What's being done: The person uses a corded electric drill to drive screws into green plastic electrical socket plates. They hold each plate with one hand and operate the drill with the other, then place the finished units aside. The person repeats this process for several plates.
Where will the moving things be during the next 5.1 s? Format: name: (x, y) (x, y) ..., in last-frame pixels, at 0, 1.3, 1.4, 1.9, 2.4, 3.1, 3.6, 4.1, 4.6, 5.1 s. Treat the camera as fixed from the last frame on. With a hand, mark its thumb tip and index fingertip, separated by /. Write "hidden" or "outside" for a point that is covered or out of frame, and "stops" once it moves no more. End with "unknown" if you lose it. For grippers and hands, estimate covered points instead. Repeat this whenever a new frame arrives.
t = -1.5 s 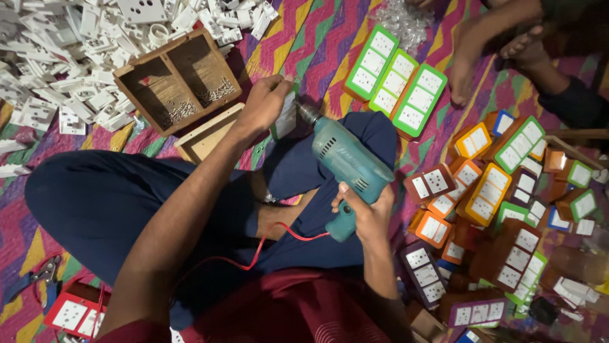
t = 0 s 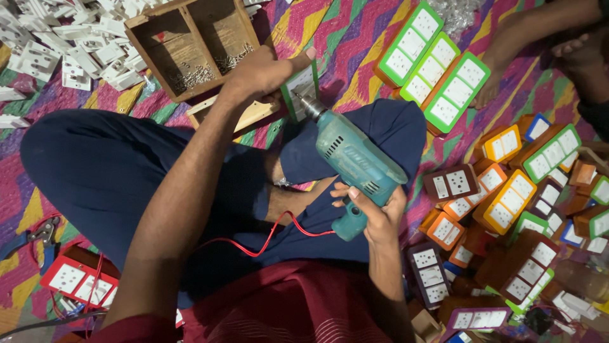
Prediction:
teal corded electric drill: (356, 160) (358, 164) (360, 163) (368, 156) (368, 155) (369, 155) (359, 163) (358, 159) (349, 162) (347, 165)
left hand: (313, 54)/(286, 92) (314, 57)/(298, 70) (312, 59)/(297, 83) (293, 59)/(292, 64) (297, 52)/(296, 65) (295, 52)/(306, 79) (290, 48)/(284, 78) (289, 49)/(285, 88) (282, 49)/(278, 77) (287, 39)/(295, 58)
right hand: (353, 189)/(353, 172) (352, 191)/(354, 178) (356, 193)/(357, 176) (365, 183)/(367, 168) (365, 181)/(366, 165) (365, 178)/(368, 166) (363, 191)/(358, 172) (362, 187)/(359, 169) (346, 188)/(348, 175) (339, 192)/(342, 179)

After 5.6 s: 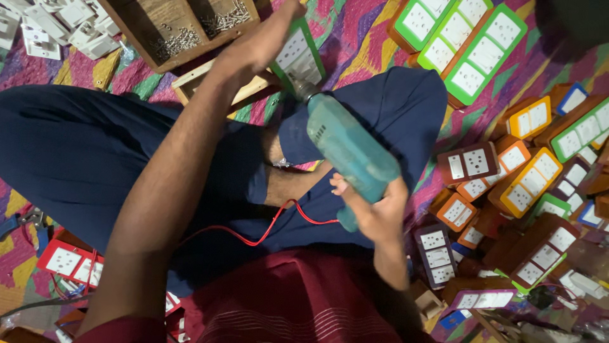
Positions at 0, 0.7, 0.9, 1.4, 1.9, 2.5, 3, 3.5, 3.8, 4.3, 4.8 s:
teal corded electric drill: (351, 148) (384, 133) (384, 133) (384, 132) (385, 130) (379, 142) (372, 138) (372, 137) (362, 140) (361, 146) (379, 145)
green three-module socket plate: (297, 56) (298, 60) (298, 60) (298, 59) (298, 60) (298, 59) (298, 59) (297, 59) (296, 58) (297, 59) (287, 78)
left hand: (292, 0)/(300, 15) (311, 11)/(318, 44) (308, 12)/(316, 44) (311, 15)/(321, 36) (310, 15)/(316, 27) (295, 5)/(302, 43) (295, 5)/(304, 43) (293, 8)/(303, 52) (289, 5)/(305, 51) (293, 9)/(309, 50) (302, 56)/(307, 69)
right hand: (343, 181)/(355, 156) (383, 165)/(384, 143) (382, 163)/(381, 143) (382, 162)/(380, 143) (382, 155)/(382, 145) (382, 175)/(375, 154) (376, 171)/(370, 150) (376, 169)/(372, 144) (359, 172)/(366, 154) (359, 181)/(360, 162) (378, 176)/(374, 159)

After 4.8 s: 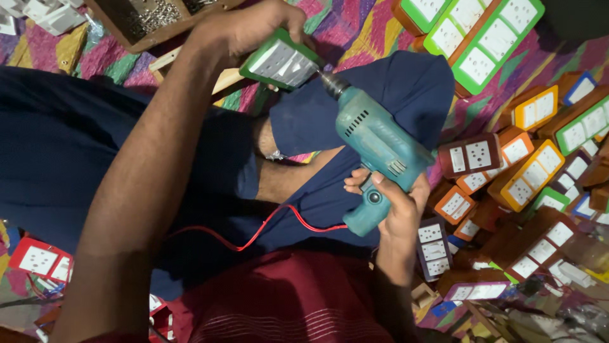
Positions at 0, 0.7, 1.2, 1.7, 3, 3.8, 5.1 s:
teal corded electric drill: (381, 138) (380, 134) (379, 132) (380, 130) (385, 126) (377, 125) hidden
left hand: (298, 37)/(304, 53) (293, 42)/(314, 43) (288, 38)/(302, 47) (287, 46)/(303, 50) (314, 38)/(310, 37) (319, 38)/(305, 55) unknown
right hand: (379, 173)/(375, 153) (378, 166)/(370, 153) (379, 163)/(372, 152) (381, 158)/(377, 149) (381, 162)/(377, 138) (372, 159)/(375, 141) unknown

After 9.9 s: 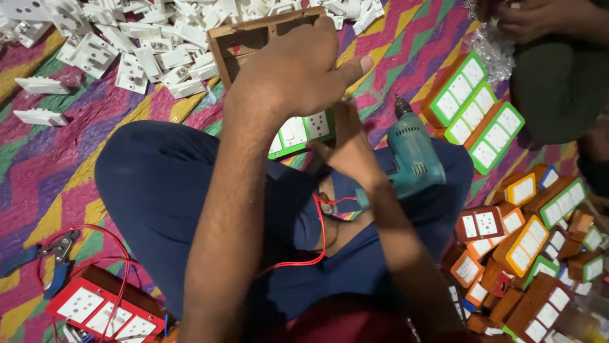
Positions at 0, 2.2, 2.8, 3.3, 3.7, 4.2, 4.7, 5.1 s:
teal corded electric drill: (416, 155) (416, 155) (416, 155) (416, 155) (416, 155) (416, 155) (423, 144) (440, 150)
green three-module socket plate: (293, 131) (478, 286) (482, 289) stops
green three-module socket plate: (496, 137) (496, 137) (485, 136) (437, 129) (315, 134) (310, 130) (310, 122) (356, 85)
right hand: (311, 143)/(328, 101) (444, 284)/(494, 301) (456, 133)/(470, 141) (423, 155)/(454, 118) (330, 150)/(313, 113) (400, 196)/(393, 202) (386, 164)/(412, 161) (408, 166)/(421, 149)

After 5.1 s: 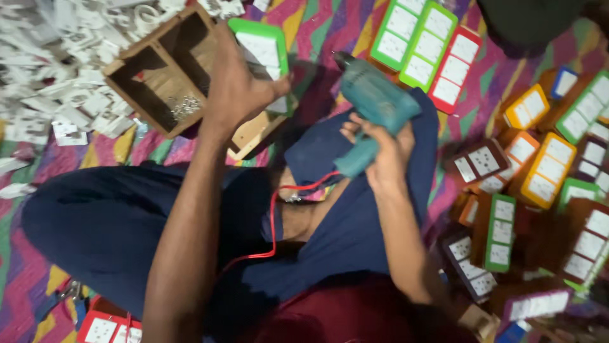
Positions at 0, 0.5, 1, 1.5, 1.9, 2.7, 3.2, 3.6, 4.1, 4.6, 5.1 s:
teal corded electric drill: (379, 100) (369, 116) (370, 111) (369, 111) (369, 110) (368, 113) (369, 115) (372, 108) (370, 109) (370, 109) (365, 113)
green three-module socket plate: (264, 65) (257, 80) (251, 79) (249, 79) (249, 78) (253, 77) (255, 79) (262, 66) (268, 59) (272, 57) (271, 65)
left hand: (284, 76)/(241, 29) (261, 75)/(254, 46) (257, 78)/(254, 51) (255, 78)/(252, 52) (254, 79)/(250, 55) (257, 80)/(254, 61) (259, 80)/(258, 60) (267, 71)/(266, 42) (276, 66)/(258, 36) (277, 64)/(263, 37) (267, 71)/(263, 44)
right hand: (364, 126)/(377, 102) (376, 160)/(372, 120) (371, 160)/(366, 119) (370, 159)/(367, 119) (372, 159)/(366, 119) (363, 155)/(364, 126) (361, 157)/(362, 132) (364, 149)/(368, 122) (365, 150)/(367, 121) (365, 149)/(365, 122) (357, 153)/(361, 132)

